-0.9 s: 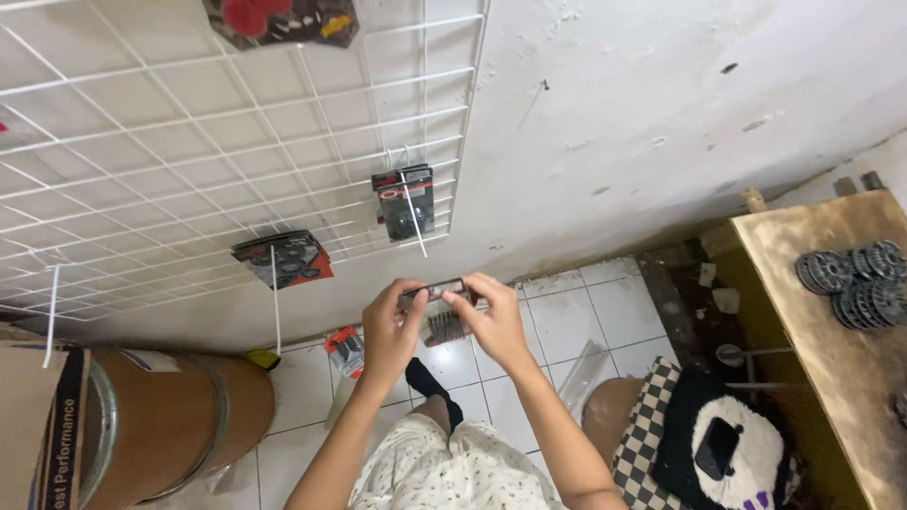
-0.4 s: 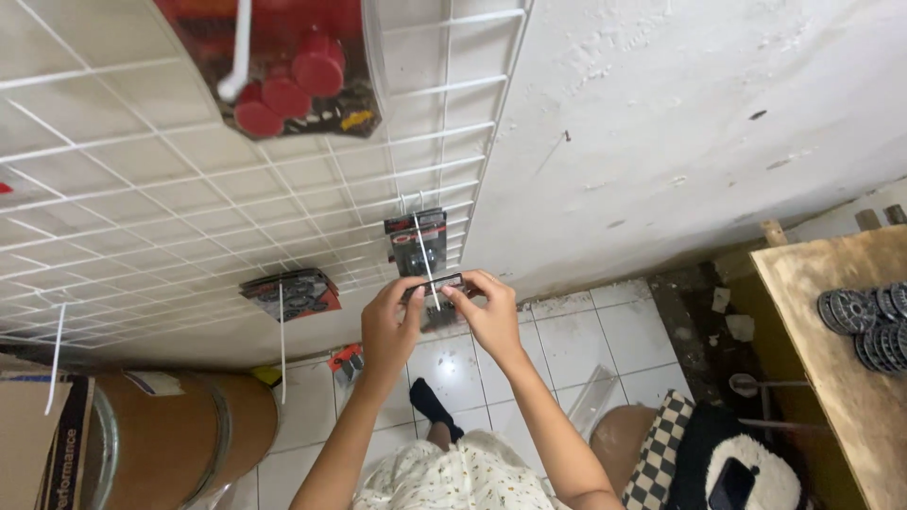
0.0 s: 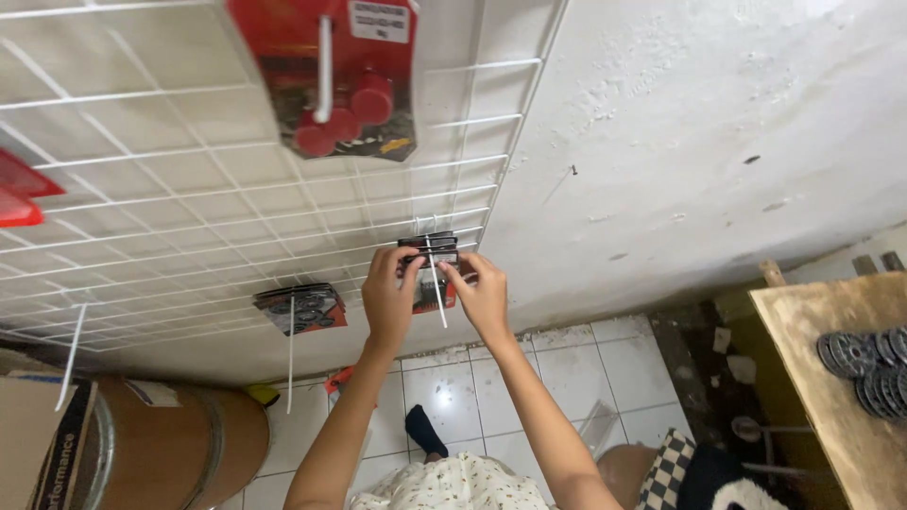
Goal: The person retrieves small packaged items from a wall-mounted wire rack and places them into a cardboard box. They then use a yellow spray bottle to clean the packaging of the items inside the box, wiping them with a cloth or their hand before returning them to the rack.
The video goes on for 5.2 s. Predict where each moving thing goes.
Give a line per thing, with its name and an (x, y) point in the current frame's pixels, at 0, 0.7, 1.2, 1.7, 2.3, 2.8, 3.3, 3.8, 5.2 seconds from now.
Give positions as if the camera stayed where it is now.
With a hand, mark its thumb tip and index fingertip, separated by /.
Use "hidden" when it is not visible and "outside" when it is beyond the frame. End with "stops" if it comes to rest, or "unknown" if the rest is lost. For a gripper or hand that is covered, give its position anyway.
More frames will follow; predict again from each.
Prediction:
small black and red parts packet: (431, 280) (390, 314) hidden hidden hidden hidden hidden hidden hidden

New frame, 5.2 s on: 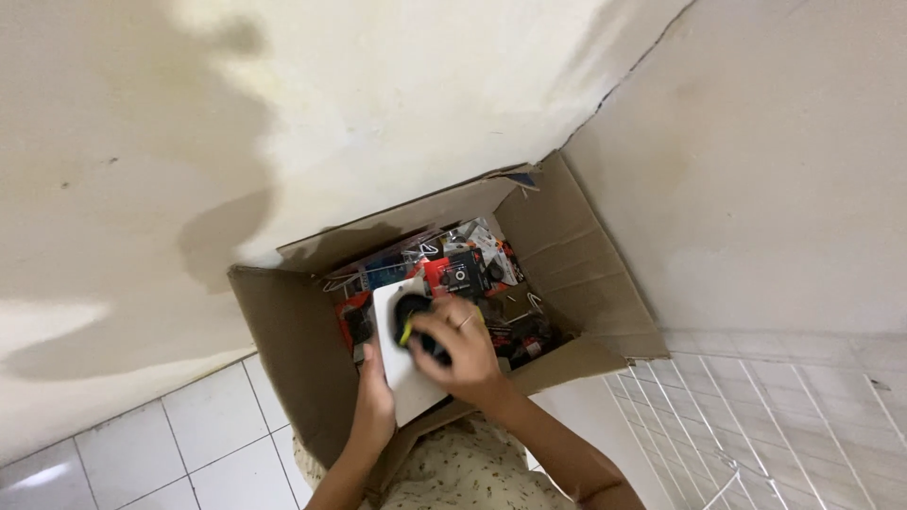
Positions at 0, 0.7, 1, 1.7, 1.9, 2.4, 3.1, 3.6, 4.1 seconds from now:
yellow and black cloth: (419, 327) (408, 317) (417, 323) (405, 343) (420, 327) (401, 346) (425, 299) (386, 360) (413, 341)
white-backed product card package: (407, 354) (412, 363) (416, 375) (413, 374) (415, 376) (411, 367) (412, 351) (387, 351) (377, 343)
left hand: (367, 347)/(403, 328) (387, 353)/(373, 304) (387, 354)/(376, 304) (371, 362)/(378, 309) (378, 369)/(372, 313) (372, 352)/(365, 305) (362, 394)/(369, 334) (329, 353)/(350, 299) (325, 350)/(315, 304)
right hand: (414, 346)/(417, 320) (409, 323)/(400, 297) (403, 338)/(401, 301) (401, 346)/(396, 318) (417, 327)/(411, 298) (396, 352)/(385, 322) (417, 304)/(418, 270) (391, 395)/(374, 342) (406, 359)/(400, 318)

